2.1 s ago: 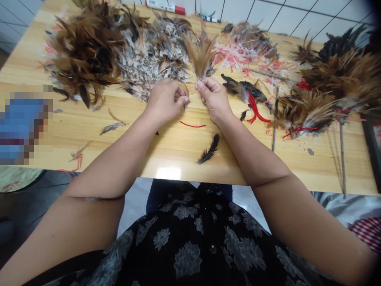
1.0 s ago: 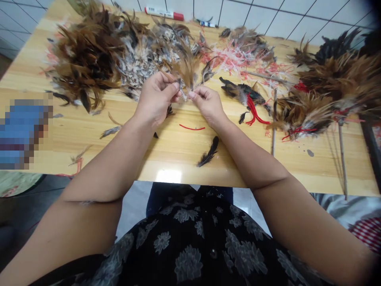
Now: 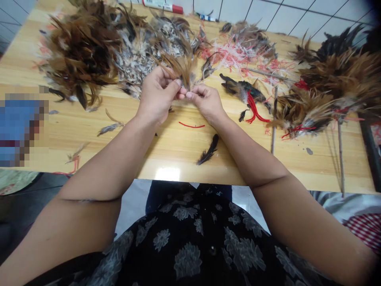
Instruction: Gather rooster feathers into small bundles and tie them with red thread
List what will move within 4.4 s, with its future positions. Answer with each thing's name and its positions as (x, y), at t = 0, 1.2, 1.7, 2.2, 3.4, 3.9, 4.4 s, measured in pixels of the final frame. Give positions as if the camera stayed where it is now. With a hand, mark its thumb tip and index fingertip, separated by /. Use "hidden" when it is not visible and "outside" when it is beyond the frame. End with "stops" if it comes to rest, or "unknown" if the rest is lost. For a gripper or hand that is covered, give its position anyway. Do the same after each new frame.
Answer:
bundle of brown rooster feathers: (186, 71) (189, 69) (224, 56) (219, 55) (220, 58) (217, 57) (216, 57)
left hand: (191, 75)/(181, 76) (194, 86)/(179, 89) (180, 86)/(182, 85) (198, 81)/(197, 79) (182, 89)/(187, 86) (180, 95)/(176, 94) (183, 109)/(175, 107)
right hand: (170, 88)/(191, 99) (173, 87)/(191, 98) (205, 61)/(205, 78) (203, 61)/(204, 75) (204, 62)/(207, 81) (203, 65)/(204, 81) (204, 66)/(207, 82)

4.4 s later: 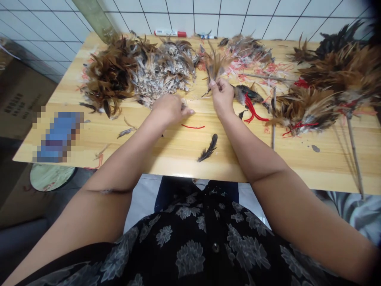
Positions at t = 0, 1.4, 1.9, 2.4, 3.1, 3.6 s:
bundle of brown rooster feathers: (215, 68) (185, 85) (187, 81) (184, 83) (202, 72) (196, 76)
left hand: (187, 114)/(180, 113) (184, 104)/(179, 99) (190, 95)/(176, 96) (189, 98)/(174, 97) (190, 107)/(186, 101) (185, 105)/(181, 98)
right hand: (205, 76)/(208, 89) (175, 98)/(191, 106) (178, 97)/(191, 105) (173, 98)/(191, 105) (190, 80)/(197, 97) (185, 90)/(197, 101)

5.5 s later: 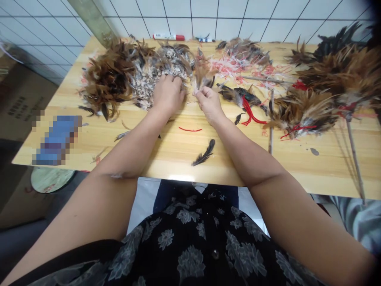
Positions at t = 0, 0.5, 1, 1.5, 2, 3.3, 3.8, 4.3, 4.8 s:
bundle of brown rooster feathers: (201, 76) (194, 79) (194, 79) (189, 82) (184, 88) (187, 86) (184, 89) (185, 89) (183, 92)
left hand: (181, 96)/(178, 89) (167, 101)/(167, 99) (167, 100)/(162, 99) (181, 103)/(169, 102) (185, 98)/(172, 101) (182, 98)/(175, 103) (181, 101)/(176, 105) (183, 105)/(177, 107) (187, 104)/(176, 106)
right hand: (186, 84)/(194, 96) (184, 91)/(193, 100) (178, 91)/(193, 101) (175, 96)/(193, 106) (174, 101)/(193, 110) (175, 98)/(193, 107) (175, 105)/(190, 112) (177, 106)/(188, 113) (182, 111)/(183, 116)

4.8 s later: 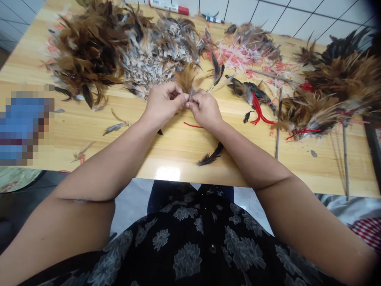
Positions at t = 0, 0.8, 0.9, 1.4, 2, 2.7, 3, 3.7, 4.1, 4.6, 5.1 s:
bundle of brown rooster feathers: (187, 80) (182, 79) (185, 82) (182, 78) (178, 78) (177, 78) (177, 77) (188, 75) (187, 74) (186, 74) (206, 65)
left hand: (192, 95)/(179, 97) (190, 96)/(179, 98) (189, 101)/(181, 101) (189, 95)/(179, 98) (187, 87)/(177, 94) (189, 84)/(176, 94) (190, 84)/(176, 95) (195, 91)/(179, 95) (193, 80)/(174, 91) (192, 79)/(175, 91) (179, 117)/(173, 117)
right hand: (183, 103)/(184, 108) (182, 101)/(184, 105) (184, 103)/(184, 108) (183, 101)/(181, 107) (179, 98)/(184, 104) (177, 98)/(182, 104) (174, 98)/(183, 104) (175, 92)/(192, 101) (174, 90)/(190, 102) (174, 91)/(190, 102) (195, 70)/(197, 90)

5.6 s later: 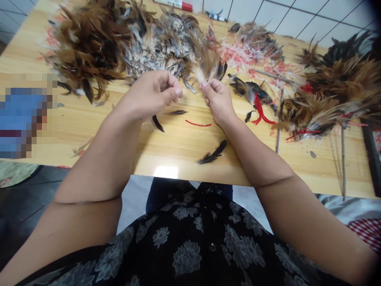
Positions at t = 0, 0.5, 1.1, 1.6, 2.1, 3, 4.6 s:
bundle of brown rooster feathers: (207, 65) (211, 60) (207, 62) (200, 68) (195, 73) (196, 70) (205, 63)
left hand: (185, 91)/(177, 95) (193, 94)/(191, 92) (192, 79)/(180, 83) (182, 89)/(186, 91) (184, 90)/(190, 93) (195, 75)/(183, 83) (151, 88)/(133, 89)
right hand: (196, 72)/(198, 92) (204, 71)/(205, 87) (189, 74)/(197, 89) (183, 83)/(197, 96) (179, 91)/(196, 100) (179, 90)/(198, 100) (188, 77)/(203, 95)

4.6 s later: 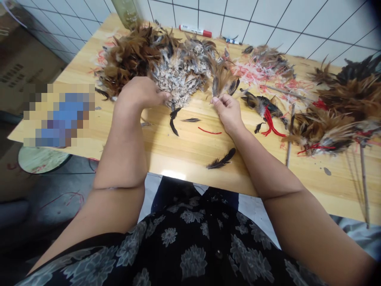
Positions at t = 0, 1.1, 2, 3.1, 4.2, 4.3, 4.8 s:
bundle of brown rooster feathers: (219, 79) (219, 81) (215, 84) (215, 83) (209, 88) stops
tuft of grey-brown feathers: hidden (177, 72) (198, 86) (203, 85) hidden hidden hidden
left hand: (170, 98)/(155, 98) (182, 89)/(173, 86) (202, 95)/(189, 92) (214, 100)/(198, 99) (217, 103)/(200, 100) (217, 102)/(199, 99) (212, 102)/(195, 101)
right hand: (203, 91)/(215, 106) (206, 94)/(214, 105) (197, 93)/(212, 108) (196, 93)/(209, 107) (192, 102)/(208, 111) (192, 104)/(207, 112) (198, 108)/(198, 113)

